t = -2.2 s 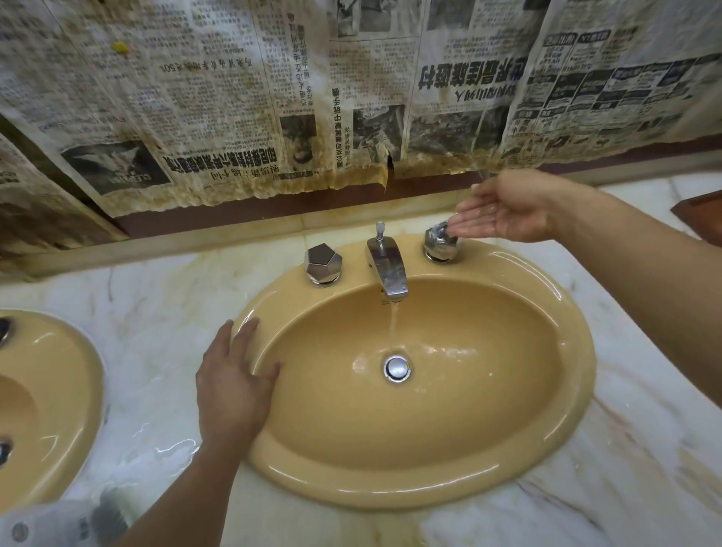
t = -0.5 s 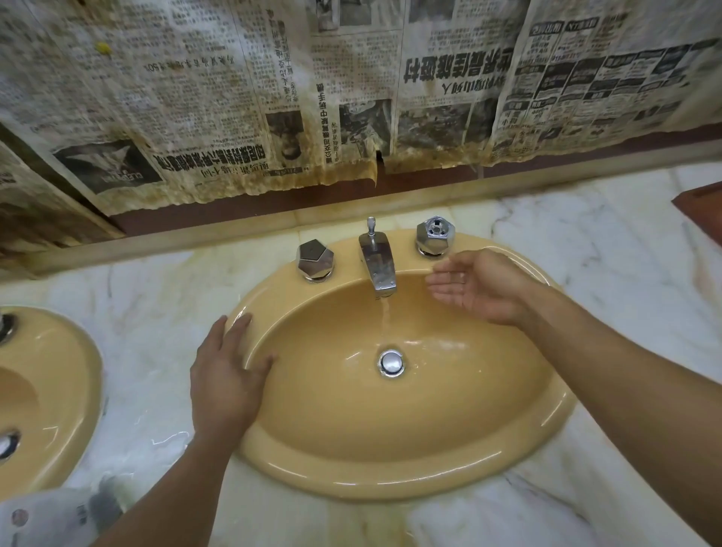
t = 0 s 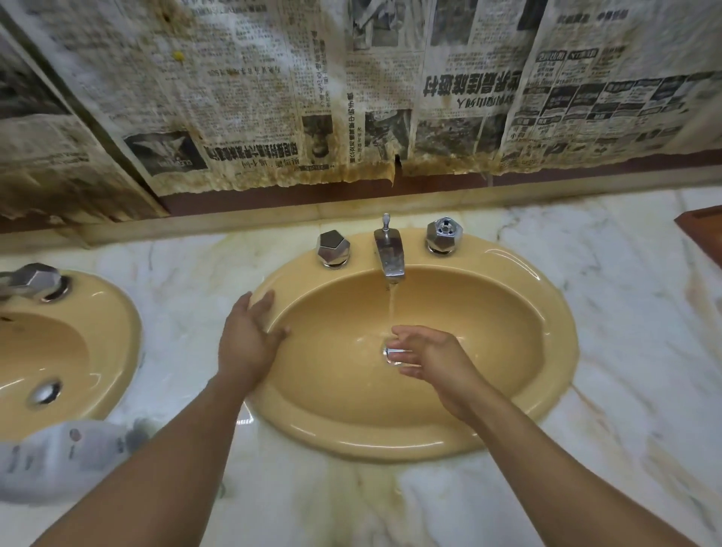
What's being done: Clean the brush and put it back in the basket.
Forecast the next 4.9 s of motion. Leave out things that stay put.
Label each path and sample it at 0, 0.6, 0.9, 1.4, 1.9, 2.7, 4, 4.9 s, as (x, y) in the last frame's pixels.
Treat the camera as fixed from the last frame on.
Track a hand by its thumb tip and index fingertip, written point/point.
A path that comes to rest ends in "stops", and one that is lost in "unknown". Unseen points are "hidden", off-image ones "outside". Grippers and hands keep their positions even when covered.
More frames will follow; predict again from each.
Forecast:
green-handled scrub brush: (142, 435) (142, 435) (154, 468) (235, 394) (385, 332) (389, 318) (393, 312) (384, 318)
left hand: (286, 326)/(267, 295) (117, 522)/(121, 495) (117, 512)/(113, 483) (190, 416)/(188, 397) (370, 308)/(374, 302) (386, 290)/(396, 281) (391, 301)/(390, 289) (382, 327)/(387, 317)
right hand: (403, 340)/(392, 333) (239, 447)/(239, 420) (200, 480)/(202, 480) (267, 419)/(257, 410) (389, 363)/(388, 352) (392, 290)/(387, 277) (398, 307)/(399, 278) (396, 294)/(393, 297)

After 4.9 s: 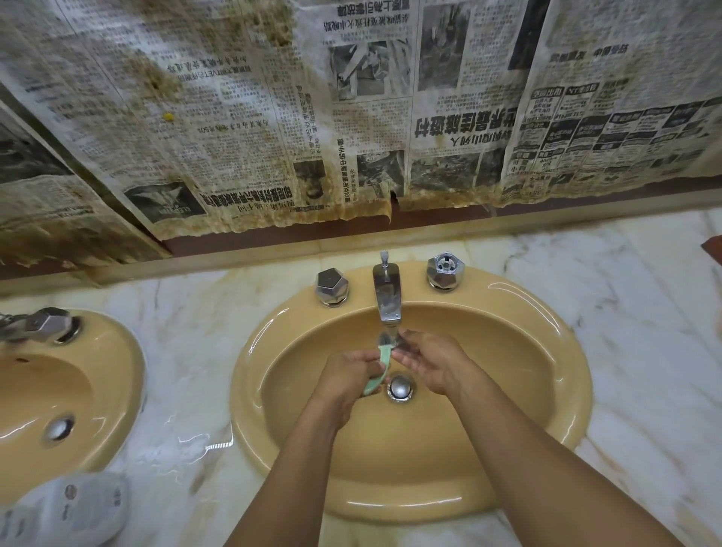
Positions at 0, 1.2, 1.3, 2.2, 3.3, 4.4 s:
green-handled scrub brush: (385, 359) (187, 474) (184, 479) (174, 493) stops
left hand: (382, 369)/(386, 359) (151, 536)/(164, 497) (151, 538)/(165, 502) (317, 423)/(312, 391) (304, 422)/(307, 400) outside
right hand: (397, 334)/(394, 337) (241, 445)/(245, 415) (237, 448)/(242, 419) (444, 303)/(428, 266) (444, 295)/(429, 263) outside/(415, 517)

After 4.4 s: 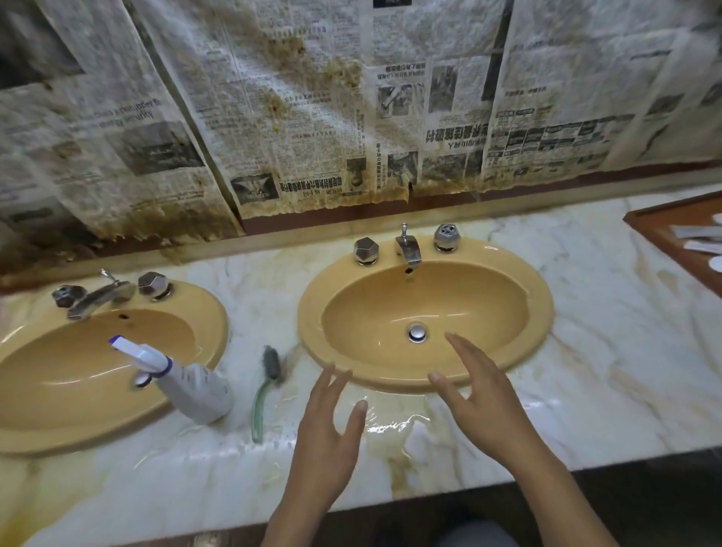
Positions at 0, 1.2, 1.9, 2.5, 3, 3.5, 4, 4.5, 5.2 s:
green-handled scrub brush: (265, 387) (265, 387) (272, 379) (385, 384) (296, 430) (74, 532) outside outside outside
white spray bottle with purple nozzle: (187, 387) (187, 387) (186, 373) (255, 395) (145, 506) outside outside outside outside
left hand: (364, 402)/(354, 368) (203, 413)/(148, 404) (196, 379)/(180, 359) (273, 425)/(251, 388) (183, 531)/(143, 505) outside outside outside outside
right hand: (435, 373)/(448, 330) (320, 379)/(336, 336) (270, 386)/(268, 360) (373, 392)/(379, 364) (288, 445)/(286, 410) outside/(65, 511) outside outside outside

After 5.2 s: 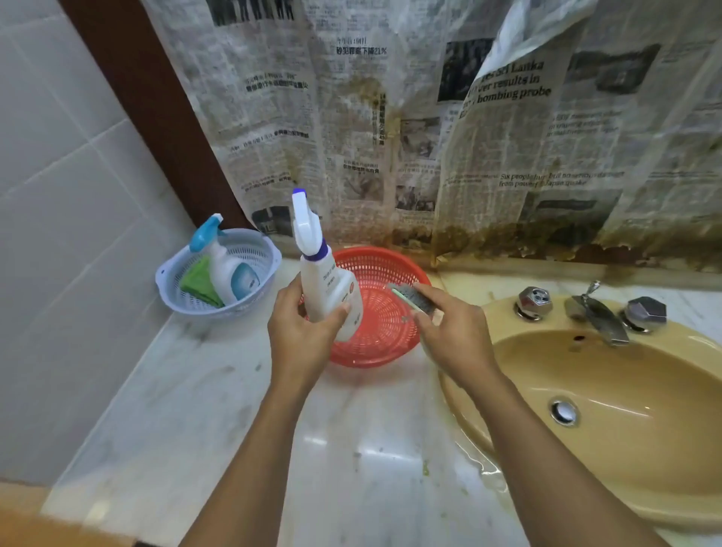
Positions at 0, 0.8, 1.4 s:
green-handled scrub brush: (420, 303) (377, 292) (378, 308)
left hand: (346, 307)/(319, 272) (352, 305)/(331, 278) (356, 316)/(324, 287)
right hand: (413, 311)/(415, 282) (375, 300)/(370, 286) (390, 287)/(394, 258)

